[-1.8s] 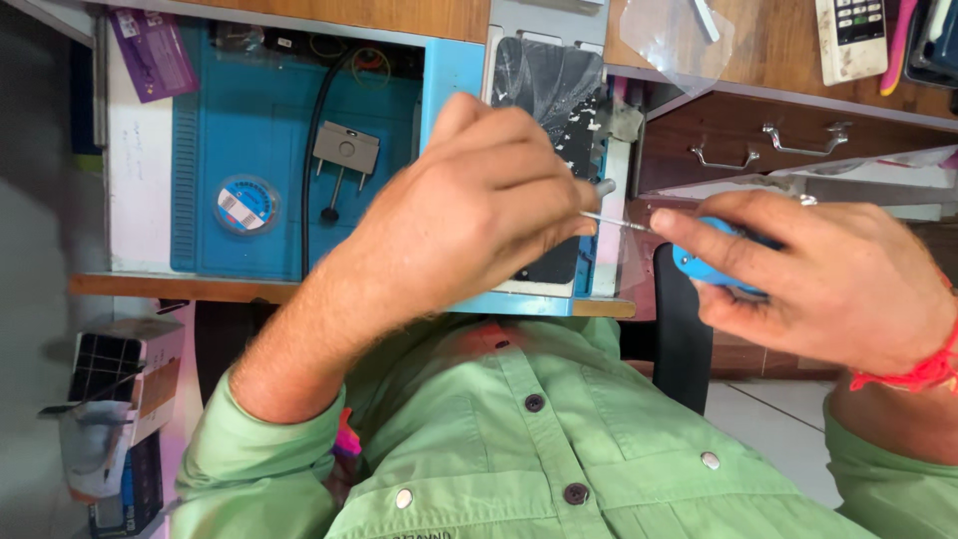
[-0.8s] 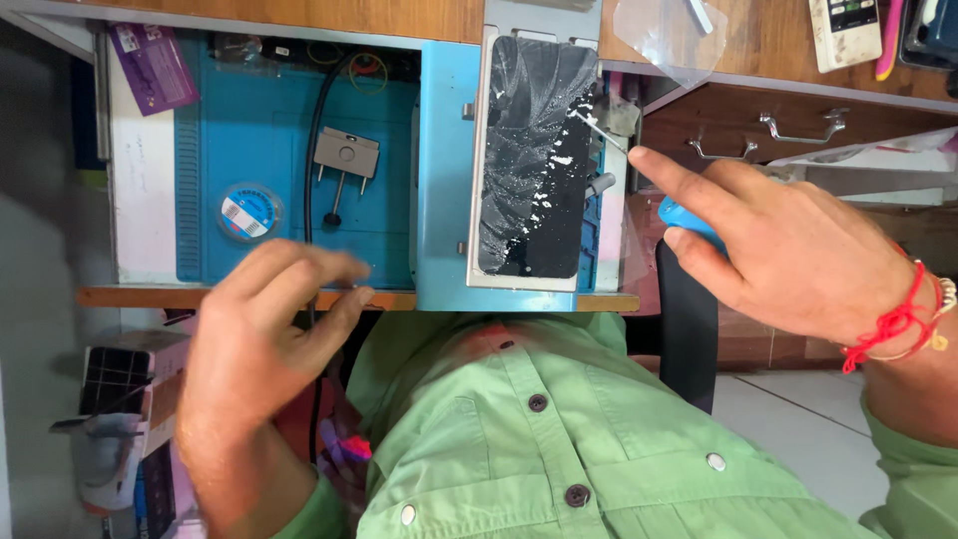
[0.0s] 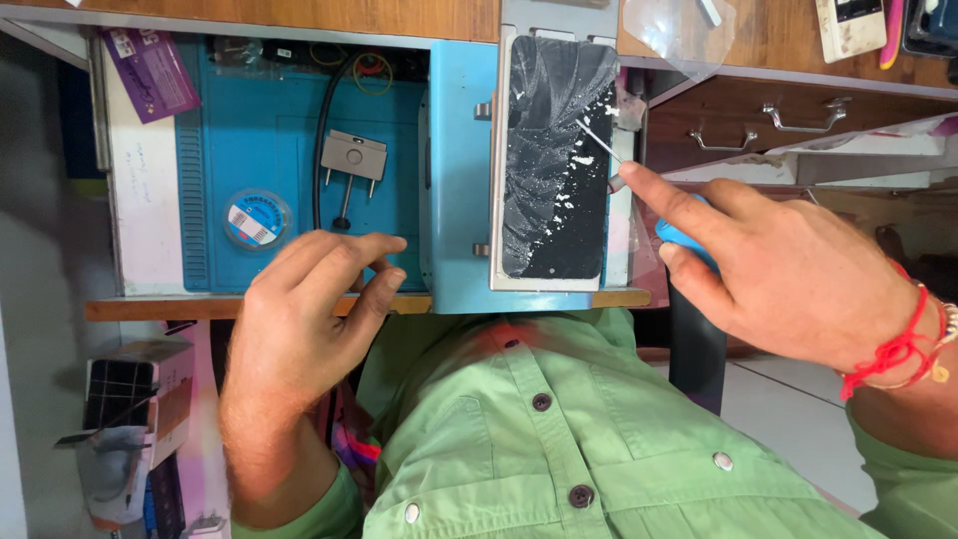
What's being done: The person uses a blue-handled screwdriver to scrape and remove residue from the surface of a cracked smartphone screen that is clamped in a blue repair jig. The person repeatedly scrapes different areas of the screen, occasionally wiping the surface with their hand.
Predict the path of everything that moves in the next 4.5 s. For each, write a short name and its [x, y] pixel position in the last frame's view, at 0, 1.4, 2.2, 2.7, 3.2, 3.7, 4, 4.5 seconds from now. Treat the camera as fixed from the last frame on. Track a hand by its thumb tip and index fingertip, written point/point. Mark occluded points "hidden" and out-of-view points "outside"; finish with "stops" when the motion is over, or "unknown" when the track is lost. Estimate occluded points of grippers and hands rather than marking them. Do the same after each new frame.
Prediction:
blue-handled screwdriver tool: [677, 232] [670, 231] [669, 235] [665, 242] [664, 238] [660, 239] [661, 240] [658, 254]
left hand: [398, 275]/[392, 247] [423, 233]/[419, 218] stops
right hand: [680, 260]/[631, 167] [664, 259]/[617, 166] [660, 260]/[609, 173] [660, 266]/[608, 181] [659, 264]/[607, 180] [657, 267]/[601, 184] [659, 269]/[602, 184] [658, 283]/[595, 204]

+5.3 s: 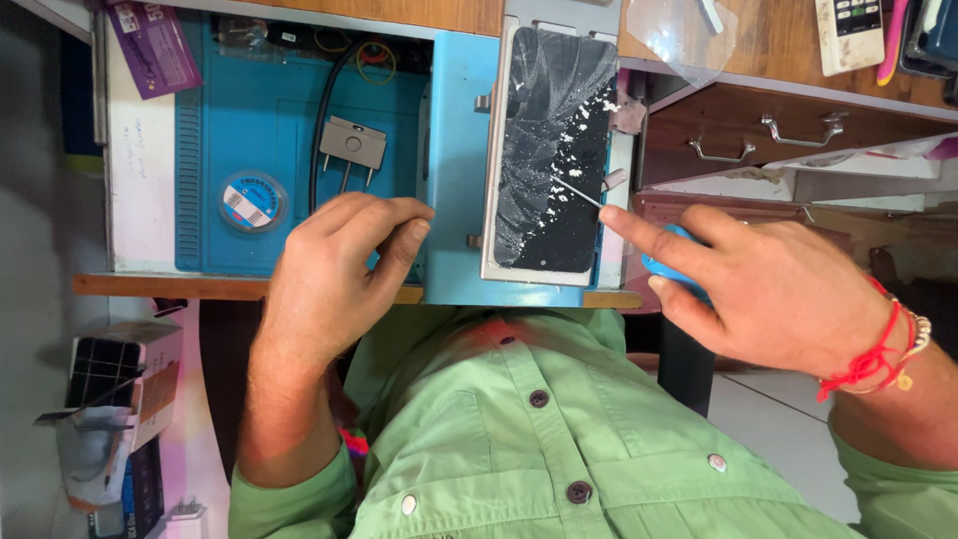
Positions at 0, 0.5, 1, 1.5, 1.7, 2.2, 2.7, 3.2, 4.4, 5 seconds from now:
blue-handled screwdriver tool: [663, 260] [664, 254] [659, 263] [661, 261] [659, 264] [662, 263] [661, 262] [657, 273] [760, 232] [761, 228]
left hand: [425, 227]/[420, 210] [425, 228]/[420, 211] [425, 226]/[421, 212] [422, 226]/[418, 212] [422, 226]/[418, 212] [422, 228]/[417, 211] [422, 227]/[417, 213] [422, 228]/[417, 213] [609, 300]/[604, 163] [604, 287]/[585, 131]
right hand: [664, 288]/[607, 207] [660, 285]/[606, 206] [656, 292]/[602, 214] [662, 290]/[605, 214] [659, 294]/[604, 212] [658, 295]/[605, 213] [659, 295]/[607, 214] [660, 299]/[600, 224] [742, 260]/[773, 147] [741, 253]/[774, 143]

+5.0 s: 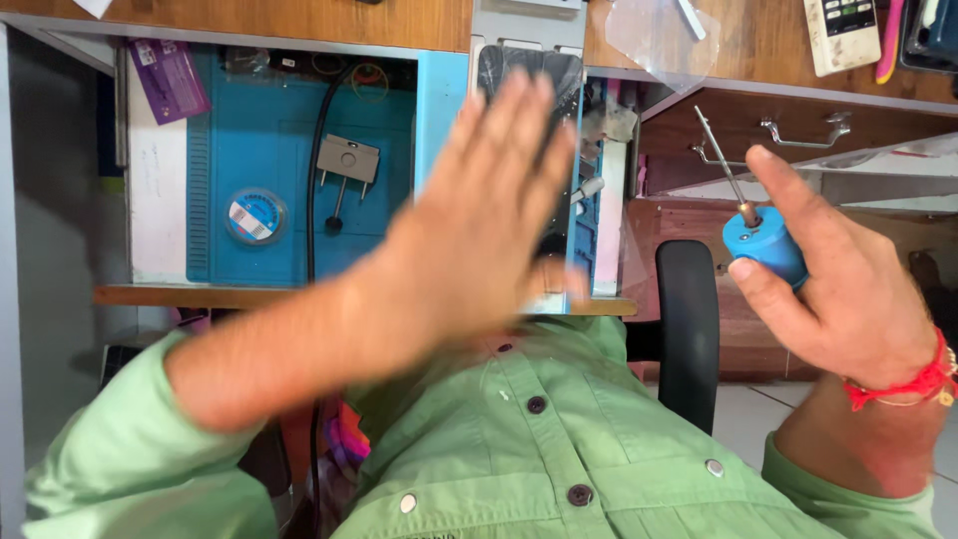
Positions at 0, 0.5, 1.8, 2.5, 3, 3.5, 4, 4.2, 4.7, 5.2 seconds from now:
blue-handled screwdriver tool: [759, 240] [759, 236] [765, 242] [764, 237] [707, 243] [642, 273] [637, 286] [642, 270] [633, 290] [629, 301]
left hand: [594, 304]/[571, 151] [588, 394]/[587, 247] [570, 397]/[566, 239] [616, 301]/[600, 153] [577, 334]/[559, 178] [462, 371]/[443, 353] [433, 327]/[411, 315] [434, 328]/[416, 313] [440, 330]/[421, 313] [434, 305]/[419, 294]
right hand: [740, 265]/[767, 154] [740, 263]/[768, 154] [749, 268]/[780, 161] [746, 264]/[777, 158] [690, 272]/[686, 172] [635, 300]/[589, 212] [629, 316]/[571, 232] [633, 306]/[580, 220] [629, 326]/[565, 238] [623, 336]/[565, 249]

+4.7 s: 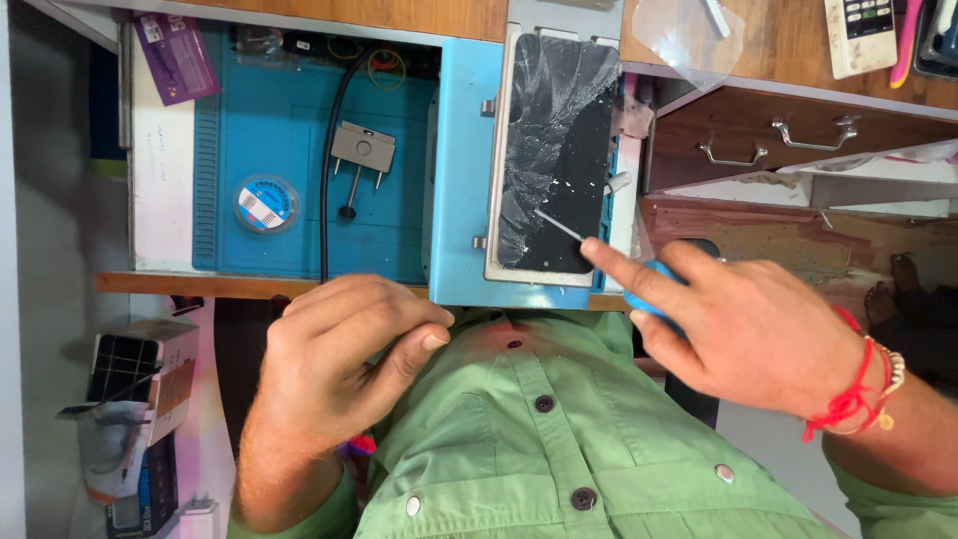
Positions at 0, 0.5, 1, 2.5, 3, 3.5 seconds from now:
blue-handled screwdriver tool: [647, 293] [642, 304] [638, 313] [637, 316] [631, 317] [623, 327]
left hand: [451, 333]/[431, 314] [444, 306]/[429, 295] [444, 252]/[445, 242] [446, 255]/[445, 245] [482, 289]/[485, 248] [518, 314]/[512, 252]
right hand: [640, 329]/[579, 238] [634, 339]/[578, 249] [632, 345]/[572, 258] [626, 350]/[575, 260] [621, 353]/[573, 262] [611, 363]/[569, 271]

